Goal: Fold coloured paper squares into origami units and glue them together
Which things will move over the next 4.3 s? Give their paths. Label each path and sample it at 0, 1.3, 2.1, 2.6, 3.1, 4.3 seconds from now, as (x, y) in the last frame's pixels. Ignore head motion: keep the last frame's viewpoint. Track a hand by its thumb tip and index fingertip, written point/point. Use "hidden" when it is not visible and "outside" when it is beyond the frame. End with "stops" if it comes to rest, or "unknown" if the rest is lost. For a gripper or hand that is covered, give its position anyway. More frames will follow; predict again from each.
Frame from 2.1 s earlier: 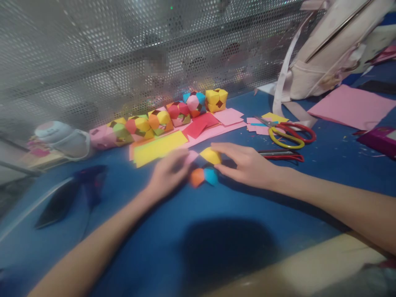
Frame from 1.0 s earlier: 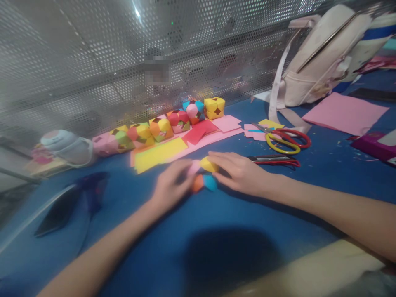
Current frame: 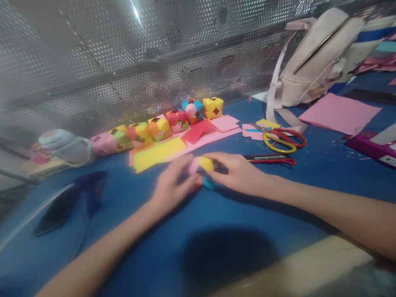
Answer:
pink and yellow origami piece: (200, 165) (208, 162) (208, 162) (208, 162) (208, 162) (208, 166)
orange and blue origami piece: (204, 182) (190, 180) (189, 181) (191, 180) (194, 179) (181, 174)
left hand: (195, 176)/(194, 159) (177, 182)/(192, 166) (187, 181)/(192, 175) (193, 180)/(196, 174) (200, 185)/(199, 169) (182, 182)/(188, 168)
right hand: (209, 171)/(201, 161) (207, 181)/(201, 177) (203, 190)/(196, 178) (204, 188)/(197, 176) (203, 187)/(198, 173) (223, 167)/(198, 163)

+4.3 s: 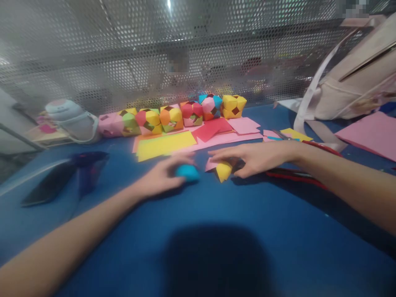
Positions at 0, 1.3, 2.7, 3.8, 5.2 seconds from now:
pink and yellow origami piece: (219, 168) (215, 156) (210, 164) (208, 164) (204, 169)
left hand: (186, 181)/(195, 166) (186, 178)/(188, 159) (186, 176)/(190, 159) (191, 187)/(187, 152) (185, 167)/(189, 155)
right hand: (236, 173)/(207, 163) (219, 165)/(210, 144) (209, 171)/(205, 156) (214, 178)/(203, 151) (207, 169)/(203, 161)

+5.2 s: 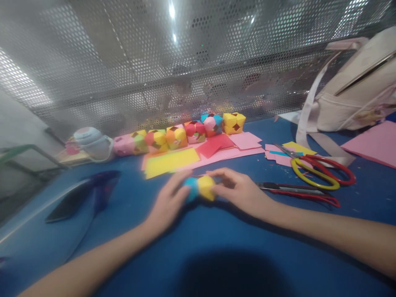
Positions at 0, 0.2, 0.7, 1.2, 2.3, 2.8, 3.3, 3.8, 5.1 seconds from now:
orange and blue origami piece: (191, 187) (188, 189) (189, 192) (192, 185) (192, 185) (194, 181) (195, 180) (192, 183) (190, 187)
left hand: (189, 185)/(193, 173) (185, 177)/(198, 182) (186, 172)/(198, 179) (187, 171)/(195, 170) (191, 177)/(198, 185) (200, 195)/(195, 172) (199, 192)/(193, 176) (200, 194)/(196, 168) (203, 196)/(198, 169)
right hand: (210, 187)/(206, 178) (211, 180)/(207, 187) (212, 201)/(196, 172) (206, 188)/(201, 174) (210, 191)/(202, 175) (210, 180)/(205, 174) (211, 201)/(203, 169) (207, 202)/(204, 175) (202, 198)/(199, 176)

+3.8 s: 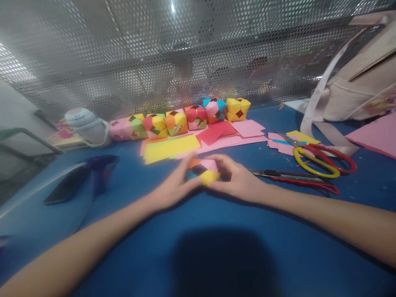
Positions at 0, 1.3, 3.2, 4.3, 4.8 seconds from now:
right hand: (208, 187)/(205, 161) (203, 183)/(200, 162) (312, 133)/(303, 132) (213, 179)/(205, 160) (208, 190)/(203, 161)

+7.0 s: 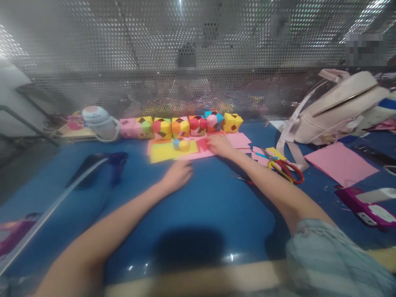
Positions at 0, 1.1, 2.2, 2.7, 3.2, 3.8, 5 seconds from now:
left hand: (192, 173)/(194, 176) (191, 172)/(194, 164) (194, 170)/(194, 165) (189, 159)/(195, 160) (188, 173)/(193, 174) (192, 177)/(196, 180) (192, 169)/(192, 170)

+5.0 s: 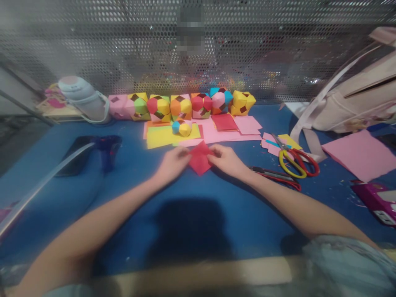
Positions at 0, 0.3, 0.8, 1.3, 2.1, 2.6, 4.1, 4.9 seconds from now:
red paper square: (200, 158) (200, 164) (197, 167) (195, 168) (195, 168) (195, 169) (199, 173) (203, 171)
left hand: (192, 156)/(192, 157) (187, 161)/(190, 162) (184, 161)/(188, 162) (184, 161)/(186, 164) (184, 160)/(187, 163) (184, 161)/(187, 164) (198, 167)/(198, 170) (198, 172)/(198, 172)
right hand: (208, 157)/(204, 156) (205, 160)/(202, 158) (205, 164)/(200, 167) (203, 170)/(200, 171) (203, 172)/(201, 172) (202, 171)/(202, 172) (207, 174)/(204, 175) (212, 168)/(206, 166)

